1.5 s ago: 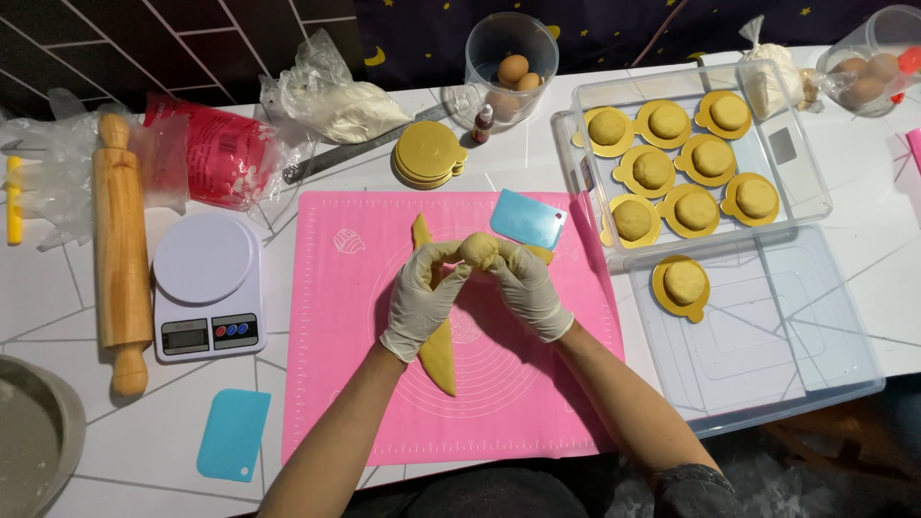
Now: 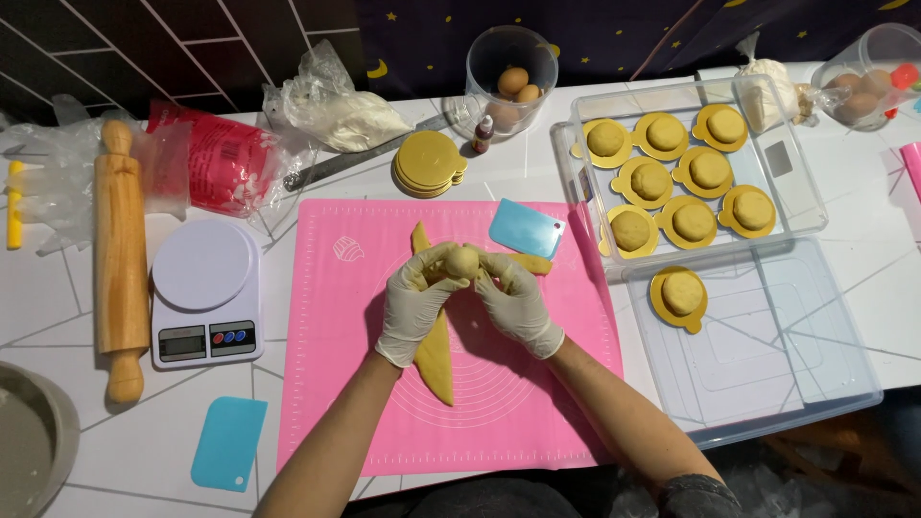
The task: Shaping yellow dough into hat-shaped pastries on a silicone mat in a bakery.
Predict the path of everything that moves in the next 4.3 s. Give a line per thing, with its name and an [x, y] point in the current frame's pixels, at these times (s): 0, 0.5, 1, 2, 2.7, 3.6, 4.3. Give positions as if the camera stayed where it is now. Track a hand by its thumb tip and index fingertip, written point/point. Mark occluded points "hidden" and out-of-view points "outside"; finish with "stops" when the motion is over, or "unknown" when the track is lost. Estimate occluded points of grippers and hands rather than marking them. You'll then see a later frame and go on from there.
left hand: [473, 282]/[452, 243] [472, 280]/[463, 256] [472, 278]/[464, 259] [464, 275]/[455, 264] [483, 298]/[468, 288] [478, 286]/[468, 245] [477, 284]/[467, 258]
right hand: [462, 267]/[464, 252] [465, 270]/[469, 257] [469, 260]/[470, 248] [447, 276]/[450, 270] [482, 258]/[487, 267] [481, 260]/[482, 265] [479, 269]/[482, 269]

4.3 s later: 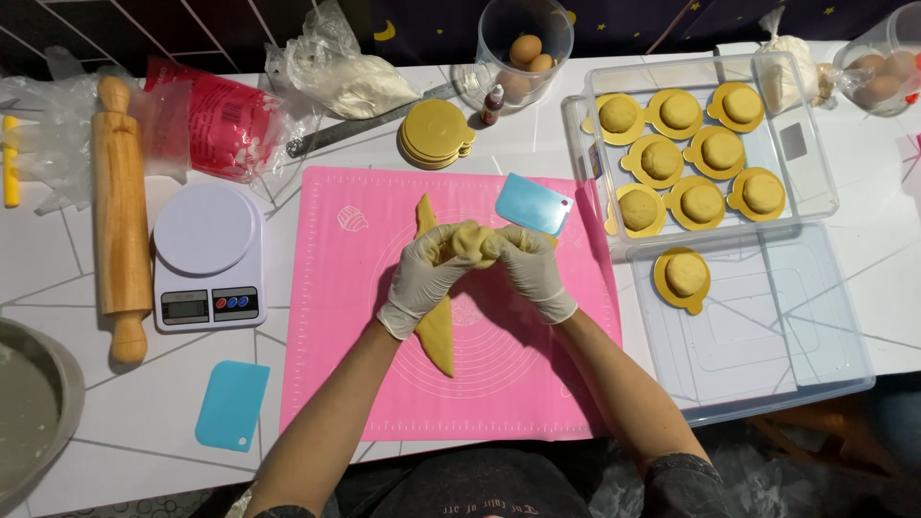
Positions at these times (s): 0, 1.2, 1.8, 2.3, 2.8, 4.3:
yellow dough ball: [472, 242] [472, 238] [489, 255] [483, 241] [475, 246] [470, 247]
left hand: [482, 256]/[473, 230] [469, 246]/[459, 232] [491, 268]/[482, 228] [474, 249]/[469, 237] [463, 238]/[463, 241] [463, 239]/[445, 230]
right hand: [484, 242]/[486, 243] [461, 228]/[465, 236] [499, 218]/[498, 243] [472, 233]/[481, 242] [488, 230]/[487, 246] [455, 271]/[462, 244]

